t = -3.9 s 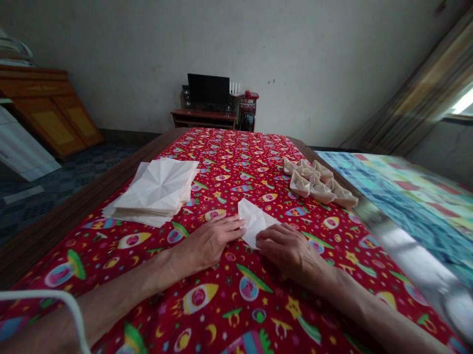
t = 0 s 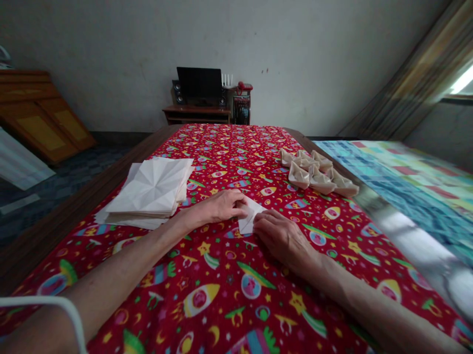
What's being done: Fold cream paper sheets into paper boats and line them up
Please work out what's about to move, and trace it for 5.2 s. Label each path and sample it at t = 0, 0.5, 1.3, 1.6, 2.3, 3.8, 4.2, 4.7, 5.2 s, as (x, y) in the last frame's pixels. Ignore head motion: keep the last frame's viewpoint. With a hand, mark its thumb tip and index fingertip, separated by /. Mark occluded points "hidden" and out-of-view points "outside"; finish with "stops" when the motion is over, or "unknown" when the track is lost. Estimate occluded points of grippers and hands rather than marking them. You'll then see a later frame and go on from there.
left hand: (245, 213)/(246, 209) (247, 211)/(242, 210) (232, 241)/(246, 226) (231, 251)/(246, 236) (239, 231)/(250, 216) (252, 219)/(247, 213) (253, 222)/(247, 213) stops
right hand: (258, 228)/(257, 237) (258, 228)/(256, 237) (256, 230)/(251, 231) (256, 230)/(251, 230) (259, 227)/(256, 224) (263, 218)/(268, 223) (263, 218)/(268, 223) (259, 234)/(253, 233) (254, 246)/(246, 240)

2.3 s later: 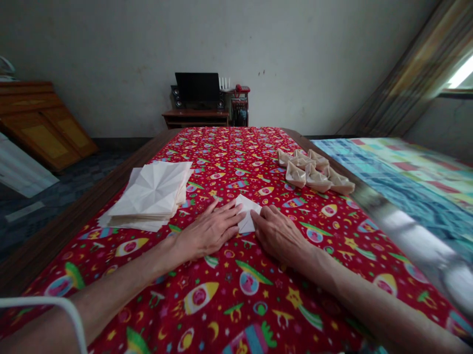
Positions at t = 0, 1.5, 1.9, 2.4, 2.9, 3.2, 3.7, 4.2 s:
folded cream paper sheet: (248, 213) (252, 215) (252, 215) (255, 215) (256, 215) (256, 215) (259, 217) (254, 216)
left hand: (238, 230)/(248, 216) (251, 218)/(245, 212) (252, 221)/(246, 213) (252, 224)/(247, 214) (251, 224)/(247, 214) (251, 223)/(247, 214) (252, 223)/(247, 214) (248, 214)/(253, 197)
right hand: (258, 226)/(254, 224) (261, 217)/(266, 222) (261, 217)/(266, 222) (257, 233)/(252, 232) (253, 244)/(245, 239) (252, 244)/(244, 239) (277, 239)/(275, 240) (268, 222)/(274, 216)

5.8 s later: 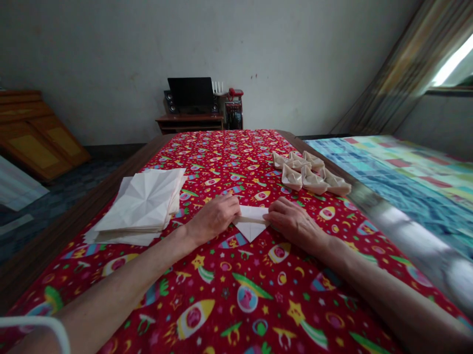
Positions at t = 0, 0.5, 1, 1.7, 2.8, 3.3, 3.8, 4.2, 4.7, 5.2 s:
left hand: (239, 213)/(237, 218) (222, 221)/(232, 222) (251, 245)/(260, 225) (239, 216)/(237, 206) (235, 216)/(236, 221) (231, 226)/(230, 232) (226, 216)/(225, 224) (228, 215)/(224, 222) (244, 230)/(257, 226) (253, 243)/(261, 226)
right hand: (269, 219)/(268, 223) (276, 231)/(268, 229) (281, 241)/(261, 226) (267, 217)/(273, 215) (268, 220)/(270, 225) (274, 227)/(271, 232) (271, 217)/(275, 224) (270, 217)/(281, 225) (270, 217)/(281, 225) (282, 212)/(281, 216)

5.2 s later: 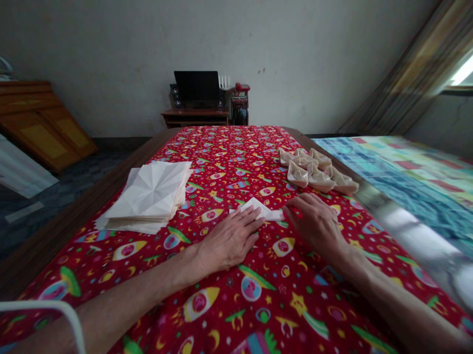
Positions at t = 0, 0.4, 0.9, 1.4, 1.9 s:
folded cream paper sheet: (256, 210) (255, 211) (254, 211) (250, 210) (247, 201)
left hand: (257, 237)/(265, 221) (253, 238)/(261, 220) (227, 232)/(235, 218) (223, 219)/(232, 211) (239, 214)/(237, 197)
right hand: (287, 208)/(286, 212) (270, 251)/(263, 220) (285, 242)/(277, 222) (260, 219)/(258, 221) (260, 209)/(260, 213)

